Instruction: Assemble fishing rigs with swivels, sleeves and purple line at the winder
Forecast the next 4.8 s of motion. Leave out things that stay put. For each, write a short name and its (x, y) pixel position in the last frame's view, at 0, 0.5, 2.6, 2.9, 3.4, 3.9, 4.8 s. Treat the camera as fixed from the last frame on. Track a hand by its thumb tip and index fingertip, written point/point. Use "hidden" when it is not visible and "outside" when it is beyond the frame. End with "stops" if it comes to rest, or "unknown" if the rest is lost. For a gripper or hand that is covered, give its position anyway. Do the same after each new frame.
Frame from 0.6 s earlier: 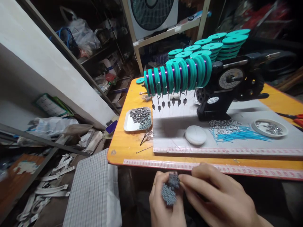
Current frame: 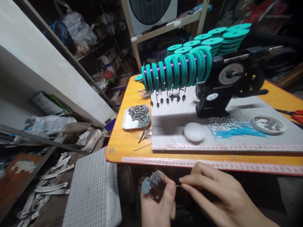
dense bundle of small gray stoppers on wires: (146, 186) (144, 187) hidden (124, 148) (147, 174) (146, 179) (147, 189)
dark bundle of gray stoppers with black stem: (155, 179) (154, 180) (130, 137) stops
small gray cylindrical sleeve: hidden hidden hidden (145, 146) (171, 180) (175, 182) (178, 186)
left hand: (172, 180)/(173, 189) (171, 181)/(170, 189) (136, 117)/(134, 118) (144, 140)/(143, 139) (167, 178)/(166, 174) (173, 182)/(171, 177) (175, 188)/(172, 183)

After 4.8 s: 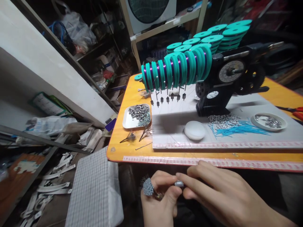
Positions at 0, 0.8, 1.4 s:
dense bundle of small gray stoppers on wires: (148, 187) (154, 190) (156, 193)
small gray cylindrical sleeve: (179, 184) (187, 189) (193, 197)
left hand: (177, 186)/(173, 181) (184, 192)/(180, 185) (193, 202)/(188, 192)
right hand: (190, 188)/(181, 182) (195, 190)/(203, 208) (199, 204)/(209, 215)

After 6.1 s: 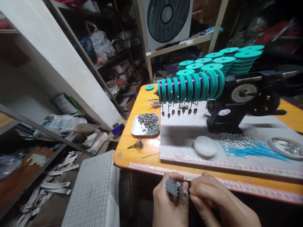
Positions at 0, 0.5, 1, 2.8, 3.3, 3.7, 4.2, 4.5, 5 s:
dense bundle of small gray stoppers on wires: (171, 187) (167, 191) (161, 196) (160, 204) (146, 147) (137, 132) (167, 175) (176, 183) (184, 189)
sparse wire bundle with gray sleeves: (180, 189) (186, 188) (173, 194) (178, 210) (153, 152) (151, 145) stops

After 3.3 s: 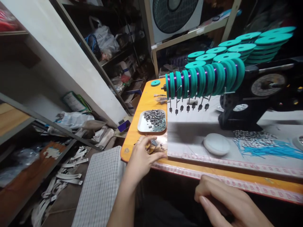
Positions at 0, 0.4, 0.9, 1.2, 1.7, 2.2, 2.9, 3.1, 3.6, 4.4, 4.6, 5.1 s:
dense bundle of small gray stoppers on wires: (153, 143) (144, 128) (176, 172) (186, 181) (194, 187) (185, 186) (183, 191) (188, 195) (188, 193) (187, 188) (184, 184) (179, 178)
sparse wire bundle with gray sleeves: (160, 148) (157, 142) stops
left hand: (166, 150)/(158, 139) (151, 124)/(151, 132) (183, 173)/(192, 181) (195, 187)/(199, 182) (202, 191)/(199, 186) (196, 192)/(198, 199) (198, 194)/(194, 206) (199, 197)/(190, 208) (193, 198)/(186, 195) (198, 192)/(191, 196) (202, 192)/(196, 196) (195, 189)/(191, 195)

